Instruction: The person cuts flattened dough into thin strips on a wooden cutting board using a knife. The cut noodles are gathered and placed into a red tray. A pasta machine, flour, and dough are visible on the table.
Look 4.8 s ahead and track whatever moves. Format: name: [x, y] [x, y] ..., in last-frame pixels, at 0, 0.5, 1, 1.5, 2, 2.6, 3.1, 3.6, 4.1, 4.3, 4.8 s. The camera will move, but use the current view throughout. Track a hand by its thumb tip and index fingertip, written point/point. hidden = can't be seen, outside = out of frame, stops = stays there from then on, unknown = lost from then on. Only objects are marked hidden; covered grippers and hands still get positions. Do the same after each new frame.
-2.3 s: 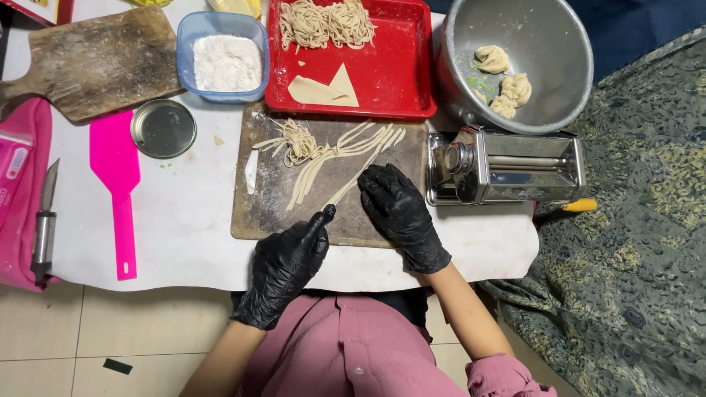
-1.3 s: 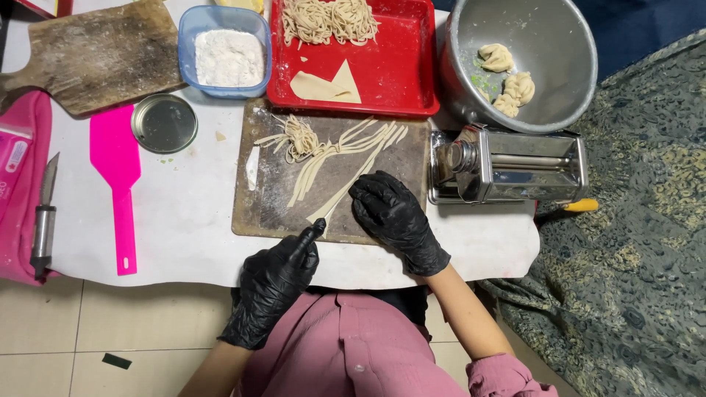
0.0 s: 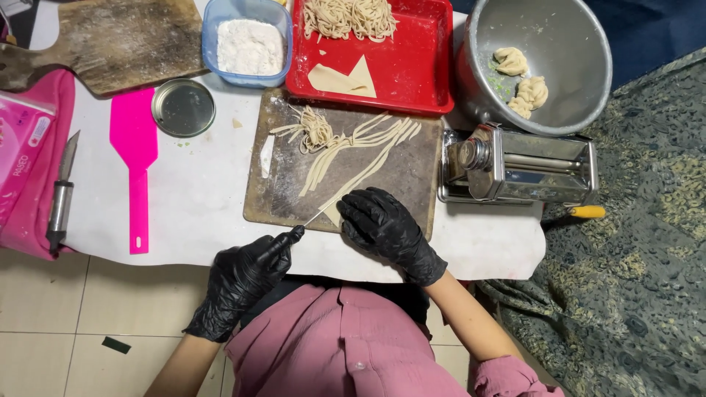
small kitchen knife: [309, 222] [294, 235] [318, 220] [309, 226] [304, 230] [316, 207] [338, 211] [332, 223] [343, 223] [345, 232] [352, 217]
flattened dough piece: [336, 212] [336, 212] [336, 212] [336, 212] [336, 212] [351, 197] [356, 191] [359, 199] [366, 215] stops
left hand: [295, 254]/[290, 236] [268, 261]/[274, 258] [304, 253]/[306, 236] [290, 264]/[291, 242] [243, 255]/[273, 248] [302, 246]/[303, 220] [326, 246]/[320, 231] [322, 254]/[308, 251] [337, 253]/[324, 261] [341, 262]/[329, 269] [349, 243]/[335, 249]
right hand: [343, 223]/[341, 209] [341, 235]/[332, 217] [342, 234]/[337, 212] [340, 228]/[337, 211] [340, 228]/[335, 211] [351, 208]/[354, 196] [355, 203]/[358, 194] [353, 204]/[358, 196] [357, 207]/[366, 194] [358, 208]/[365, 199] [355, 211]/[361, 206]

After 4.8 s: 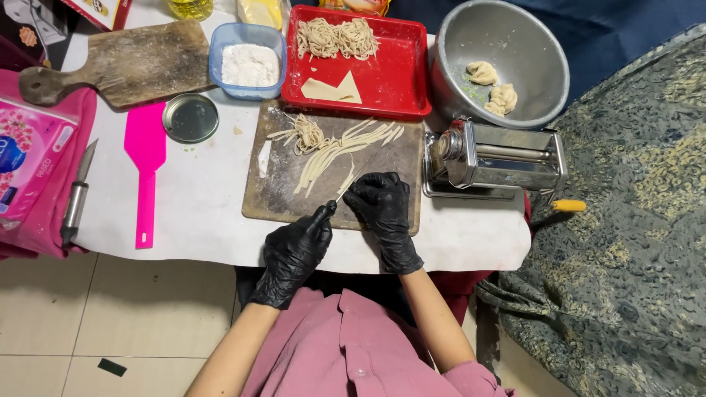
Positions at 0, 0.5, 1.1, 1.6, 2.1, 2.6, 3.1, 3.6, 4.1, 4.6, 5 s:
small kitchen knife: [336, 198] [331, 201] [324, 215] [328, 210] [332, 200] [320, 206] [328, 215] [325, 214] [329, 211] stops
left hand: [334, 222]/[322, 229] [329, 223]/[317, 230] [318, 243]/[309, 238] [324, 240]/[309, 238] [328, 227]/[319, 223] [267, 237]/[306, 222] [315, 245]/[311, 239] [313, 238]/[301, 250] [284, 241]/[303, 232] [313, 242]/[314, 226] [331, 240]/[318, 248]
right hand: [341, 200]/[346, 195] [343, 196]/[349, 191] [344, 195]/[349, 190] [343, 192]/[354, 187] [343, 194]/[352, 185] [347, 192]/[353, 187] [348, 189]/[353, 183] [347, 194]/[353, 187] [349, 193]/[355, 188] [351, 186]/[356, 183] [350, 187]/[354, 183]

